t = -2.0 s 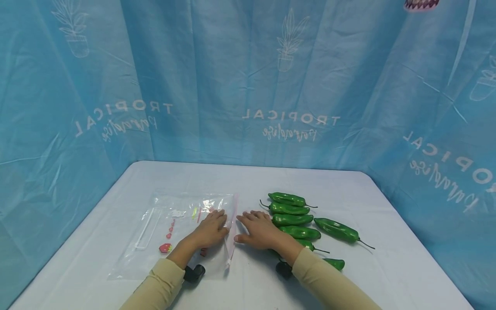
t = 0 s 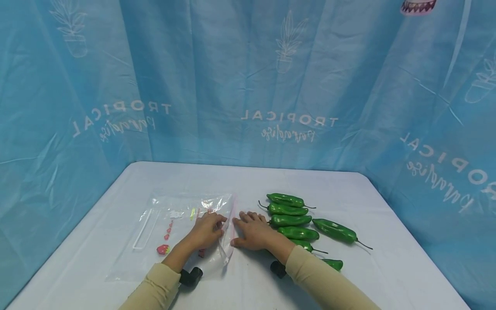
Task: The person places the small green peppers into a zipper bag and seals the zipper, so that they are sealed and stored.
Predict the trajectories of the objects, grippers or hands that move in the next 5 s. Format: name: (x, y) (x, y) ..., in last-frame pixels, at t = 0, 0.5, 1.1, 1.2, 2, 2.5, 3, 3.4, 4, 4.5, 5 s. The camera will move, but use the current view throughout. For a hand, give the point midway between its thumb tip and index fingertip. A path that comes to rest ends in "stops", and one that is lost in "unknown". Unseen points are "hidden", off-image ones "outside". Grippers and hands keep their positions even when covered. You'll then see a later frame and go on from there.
left hand: (220, 225) (219, 225) (220, 221) (220, 221) (216, 219) (212, 215) (207, 213) (202, 211) (197, 210) stops

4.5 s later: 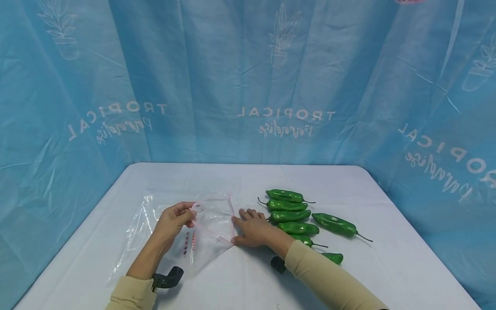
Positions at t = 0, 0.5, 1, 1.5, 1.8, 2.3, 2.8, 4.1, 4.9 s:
long slender green pepper: (329, 257) (329, 257) (329, 257) (329, 257) (329, 257) (329, 257) (329, 257) (329, 257) (314, 263)
left hand: (192, 209) (193, 210) (199, 207) (199, 205) (200, 203) (200, 202) (199, 200) (200, 196) (200, 195)

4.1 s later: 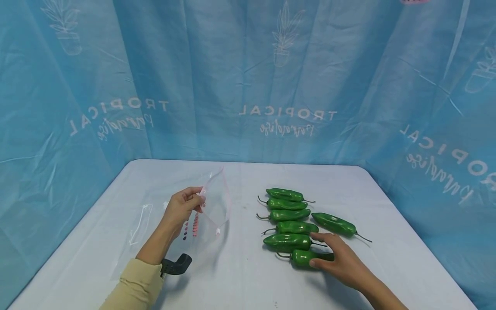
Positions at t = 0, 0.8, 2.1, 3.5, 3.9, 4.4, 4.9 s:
long slender green pepper: (314, 259) (314, 260) (314, 256) (268, 212) (257, 207) (248, 206) (240, 204)
right hand: (303, 246) (316, 255) (318, 253) (271, 212) (260, 206) (251, 205) (243, 203)

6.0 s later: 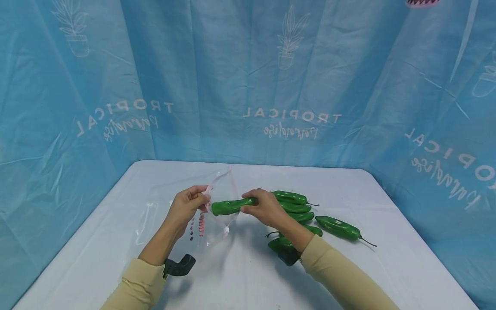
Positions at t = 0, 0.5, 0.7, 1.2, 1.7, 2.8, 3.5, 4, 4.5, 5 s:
clear plastic zipper bag: (188, 224) (188, 223) (188, 223) (188, 222) (187, 220) (192, 215) stops
long slender green pepper: (233, 206) (230, 205) (228, 205) (224, 204) (217, 206) (206, 207) (192, 217) (189, 219) (186, 219) (186, 220)
plump green pepper: (285, 245) (285, 245) (285, 245) (285, 245) (285, 245) (285, 245) (285, 245) (294, 246) stops
left hand: (205, 192) (206, 192) (205, 192) (205, 190) (202, 187) (200, 179) stops
right hand: (236, 203) (231, 202) (229, 202) (225, 201) (231, 199) (282, 226) (294, 238) (297, 242) stops

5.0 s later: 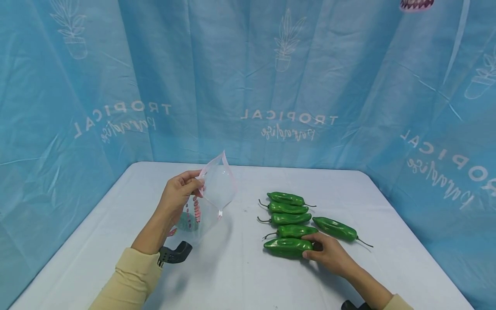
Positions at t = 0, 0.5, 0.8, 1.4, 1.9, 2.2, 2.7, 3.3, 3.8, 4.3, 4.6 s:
long slender green pepper: (183, 221) (183, 223) (184, 224) (185, 226) (185, 226) (186, 226) (185, 227) (186, 227) (186, 227) (186, 229) (181, 233)
plump green pepper: (288, 248) (286, 237) (284, 225) (276, 203) (265, 196) (254, 193) (240, 192) (232, 193) (227, 196) (219, 206) (207, 214)
right hand: (295, 245) (293, 234) (292, 223) (286, 204) (274, 195) (263, 192) (250, 190) (240, 190) (232, 191) (223, 191) (228, 191)

